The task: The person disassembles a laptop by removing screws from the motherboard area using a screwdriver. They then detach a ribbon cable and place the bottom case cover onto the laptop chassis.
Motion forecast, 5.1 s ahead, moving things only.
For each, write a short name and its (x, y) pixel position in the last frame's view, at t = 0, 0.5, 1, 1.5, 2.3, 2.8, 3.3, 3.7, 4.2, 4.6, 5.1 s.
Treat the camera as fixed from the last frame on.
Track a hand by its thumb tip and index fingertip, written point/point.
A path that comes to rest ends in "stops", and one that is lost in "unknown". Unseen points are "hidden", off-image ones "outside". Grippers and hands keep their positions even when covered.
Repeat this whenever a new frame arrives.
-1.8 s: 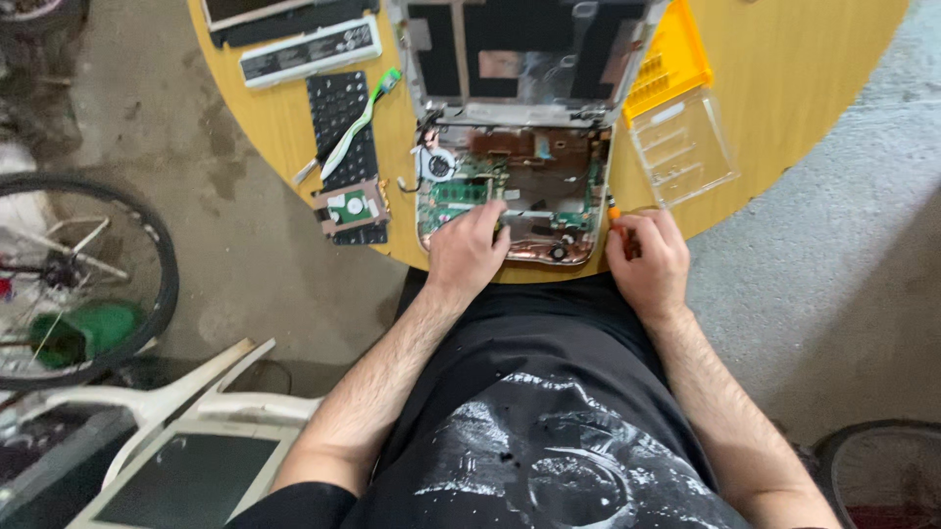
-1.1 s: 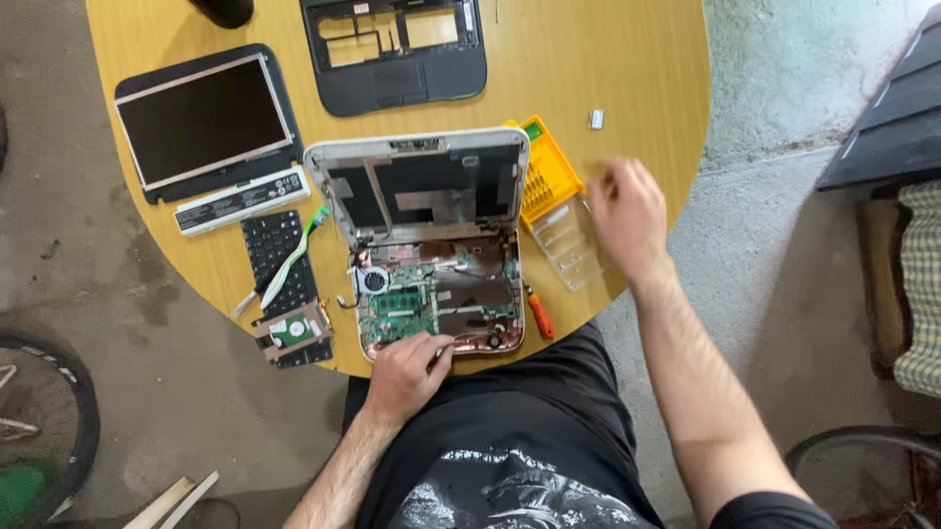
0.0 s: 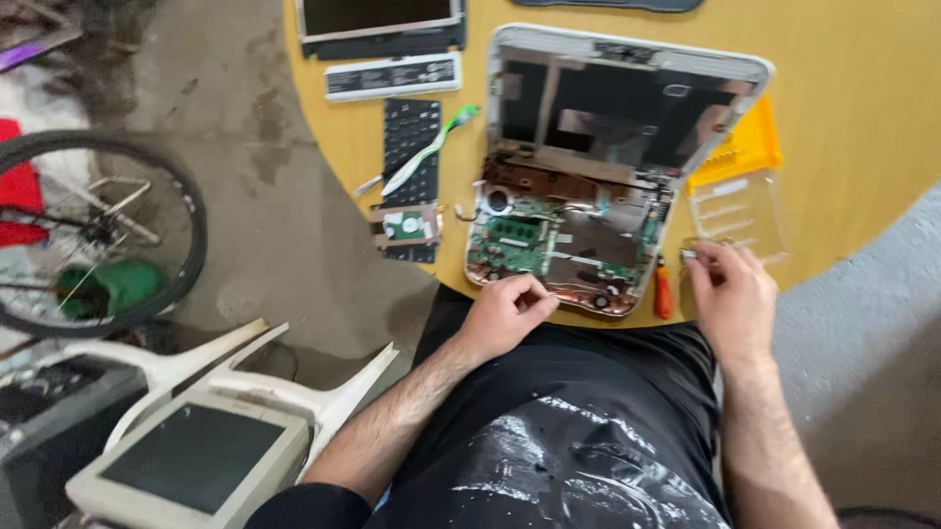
hard drive in metal caddy: (406, 225) (406, 225) (406, 225) (427, 230) (619, 269) (827, 180) (830, 188) stops
black laptop palmrest cover: (610, 4) (610, 4) (610, 4) (610, 4) (610, 4) (610, 4) (610, 4) outside outside (623, 329) (673, 343)
left hand: (555, 299)/(545, 308) (502, 296)/(495, 306) (466, 273)/(464, 287) (434, 249)/(424, 204) (557, 279)/(537, 247) (470, 176)/(468, 172) outside outside (481, 40)/outside (503, 331)/(500, 296) (509, 291)/(513, 284)
right hand: (691, 261)/(693, 250) (679, 255)/(686, 242) (672, 271)/(676, 281) (561, 327)/(575, 326) (620, 280)/(645, 243) (847, 174)/(864, 162) (780, 64)/(740, 62) outside (853, 59)/(889, 43) (709, 343)/(694, 336) (780, 386)/(726, 365)

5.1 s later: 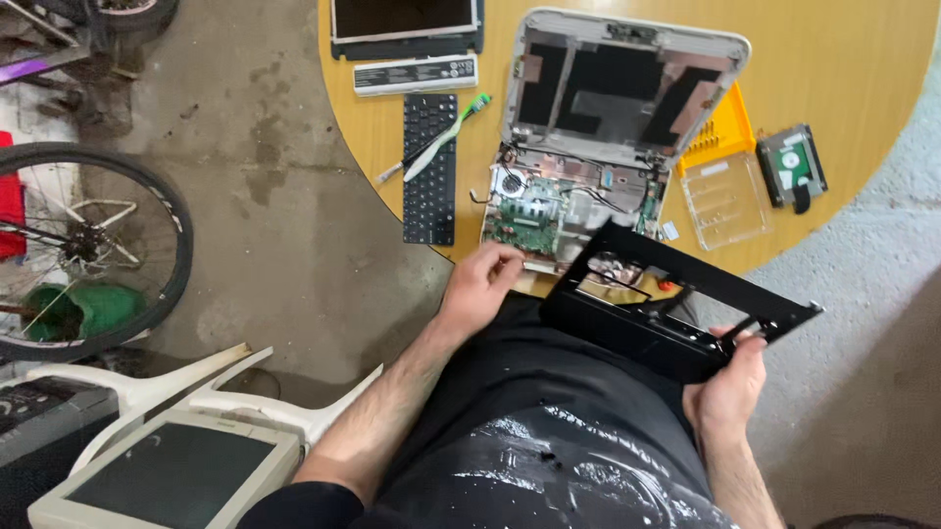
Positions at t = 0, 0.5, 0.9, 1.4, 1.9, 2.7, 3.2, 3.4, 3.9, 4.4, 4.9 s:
black laptop palmrest cover: (669, 306) (668, 291) (808, 191) (884, 46) (820, 71) (739, 94) stops
thin black cable with connector: (481, 200) (491, 204) (525, 219) (539, 214) (529, 217) (527, 219) (532, 222) (531, 214) (527, 199) stops
left hand: (521, 262)/(524, 256) (495, 211)/(489, 212) (522, 225)/(525, 209) (542, 215)/(544, 208) (540, 221)/(536, 213) (536, 227)/(532, 216) (528, 231)/(527, 222) (526, 222)/(534, 217) (524, 199)/(521, 196) stops
right hand: (765, 337)/(716, 328) (753, 317)/(716, 314) (850, 271)/(816, 261) (914, 121)/(894, 117) (820, 145)/(828, 170) (547, 234)/(540, 202) (546, 231)/(547, 212) (543, 218)/(533, 211) (541, 205)/(540, 205) stops

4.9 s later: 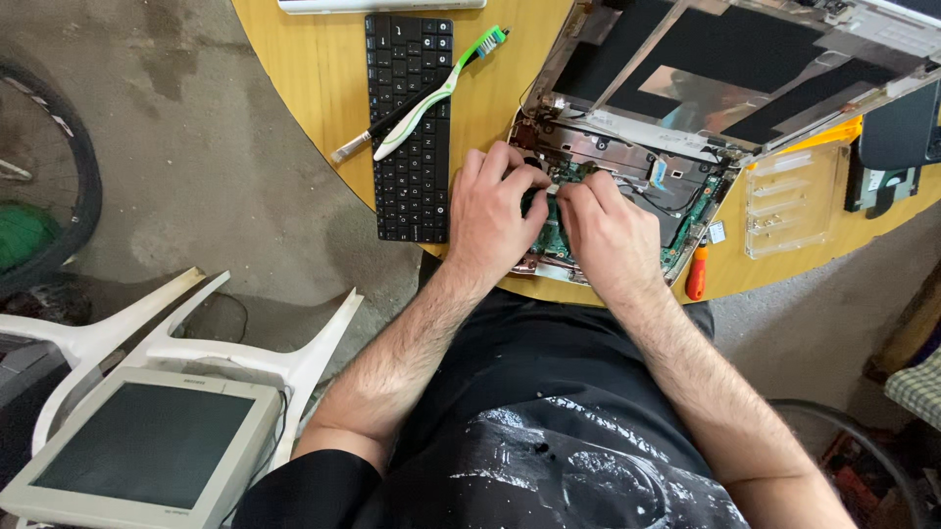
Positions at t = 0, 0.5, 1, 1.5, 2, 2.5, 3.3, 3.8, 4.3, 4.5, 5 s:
left hand: (541, 194)/(541, 189) (541, 197)/(539, 191) (538, 194)/(538, 187) (539, 194)/(539, 187) (540, 187)/(539, 185) (542, 173)/(545, 178) (542, 172)/(553, 175) (543, 174)/(556, 171) (545, 203)/(536, 205) (557, 220)/(565, 193) (556, 222)/(559, 189)
right hand: (568, 196)/(568, 197) (567, 194)/(568, 193) (569, 194)/(568, 197) (571, 193)/(569, 191) (569, 193)/(569, 191) (566, 189)/(574, 194) (573, 196)/(579, 201) (569, 199)/(577, 201) (575, 265)/(582, 262) (575, 265)/(580, 252) (561, 241)/(568, 180)

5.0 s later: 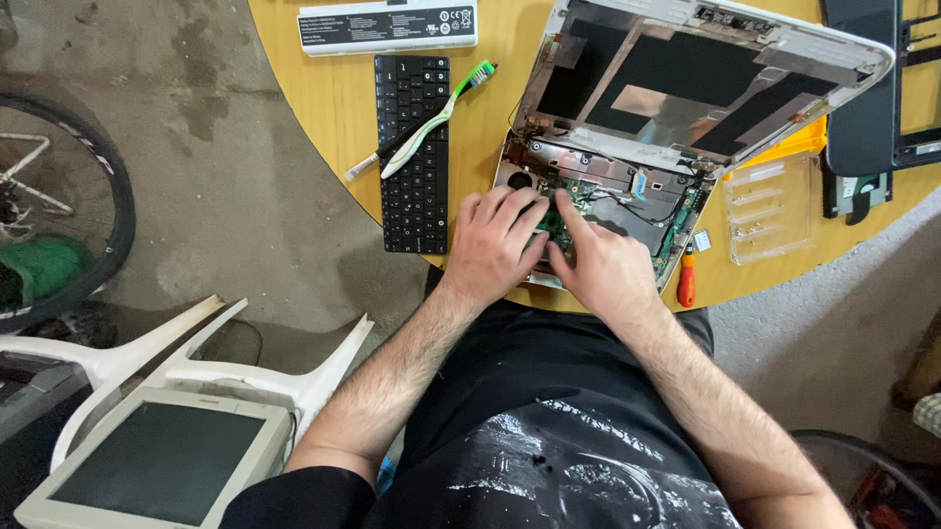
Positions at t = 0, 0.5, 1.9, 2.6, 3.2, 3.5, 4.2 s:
left hand: (547, 231)/(548, 200) (549, 231)/(553, 203) (538, 207)/(535, 173) (519, 189)/(531, 162) stops
right hand: (553, 249)/(557, 193) (571, 259)/(569, 225) (545, 220)/(543, 178) (551, 214)/(554, 160) (539, 227)/(540, 171) stops

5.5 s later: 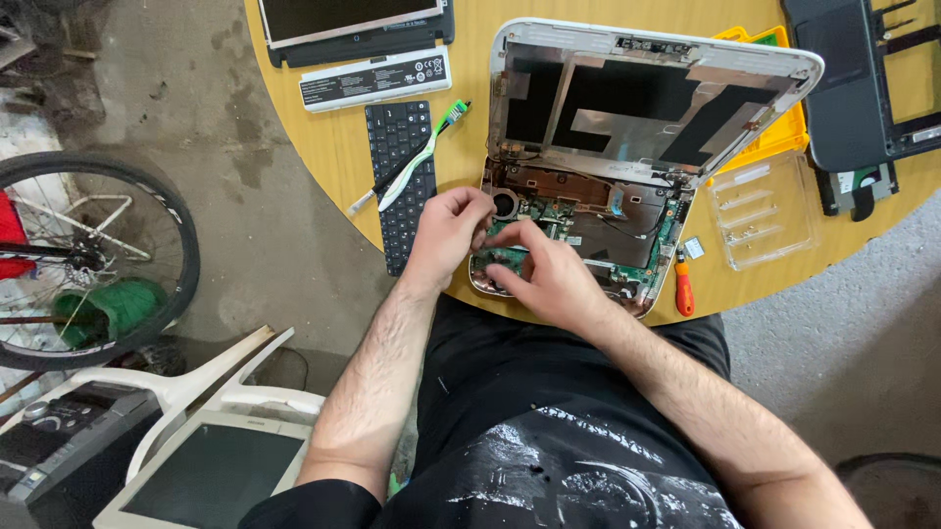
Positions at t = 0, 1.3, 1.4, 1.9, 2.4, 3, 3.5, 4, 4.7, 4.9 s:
thin black cable with connector: (490, 222) (520, 216) (521, 216) (525, 217) (525, 217) hidden hidden hidden hidden hidden
left hand: (489, 203)/(497, 211) (499, 199)/(499, 192) (505, 202)/(505, 193) (523, 238)/(511, 195) (534, 229)/(513, 183) (527, 211)/(506, 179) (535, 207)/(511, 161) (520, 219)/(519, 193) (534, 213)/(518, 184) (528, 212)/(518, 188)
right hand: (492, 274)/(497, 243) (546, 231)/(551, 227) (557, 223)/(559, 218) (560, 217)/(554, 206) (547, 226)/(544, 208) (540, 234)/(535, 209) (542, 235)/(538, 215) (545, 247)/(540, 223) (567, 246)/(556, 235) (572, 248)/(559, 237)

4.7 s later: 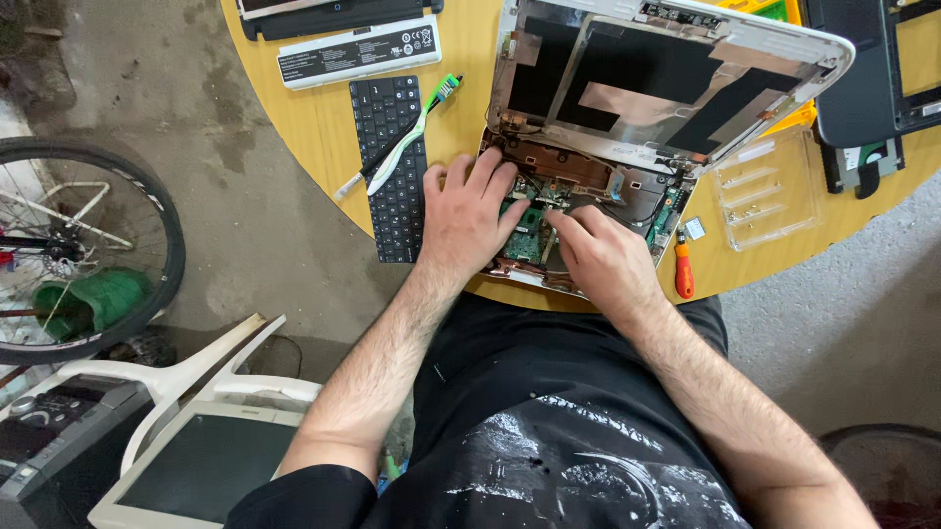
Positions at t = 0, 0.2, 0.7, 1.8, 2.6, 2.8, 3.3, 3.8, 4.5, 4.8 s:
left hand: (528, 197)/(511, 167) (523, 196)/(511, 171) (549, 233)/(547, 212) (554, 230)/(559, 208) (571, 247)/(574, 226) (581, 228)/(587, 200) (565, 234)/(571, 234) (581, 269)/(577, 269) (585, 307)/(583, 298) (605, 288)/(602, 282)
right hand: (563, 231)/(551, 220) (568, 233)/(555, 222) (583, 269)/(585, 265) (578, 231)/(565, 216) (618, 304)/(634, 308) (628, 319)/(651, 326) (629, 311)/(649, 316) (632, 308)/(648, 312) (625, 304)/(630, 299) (612, 287)/(609, 280)

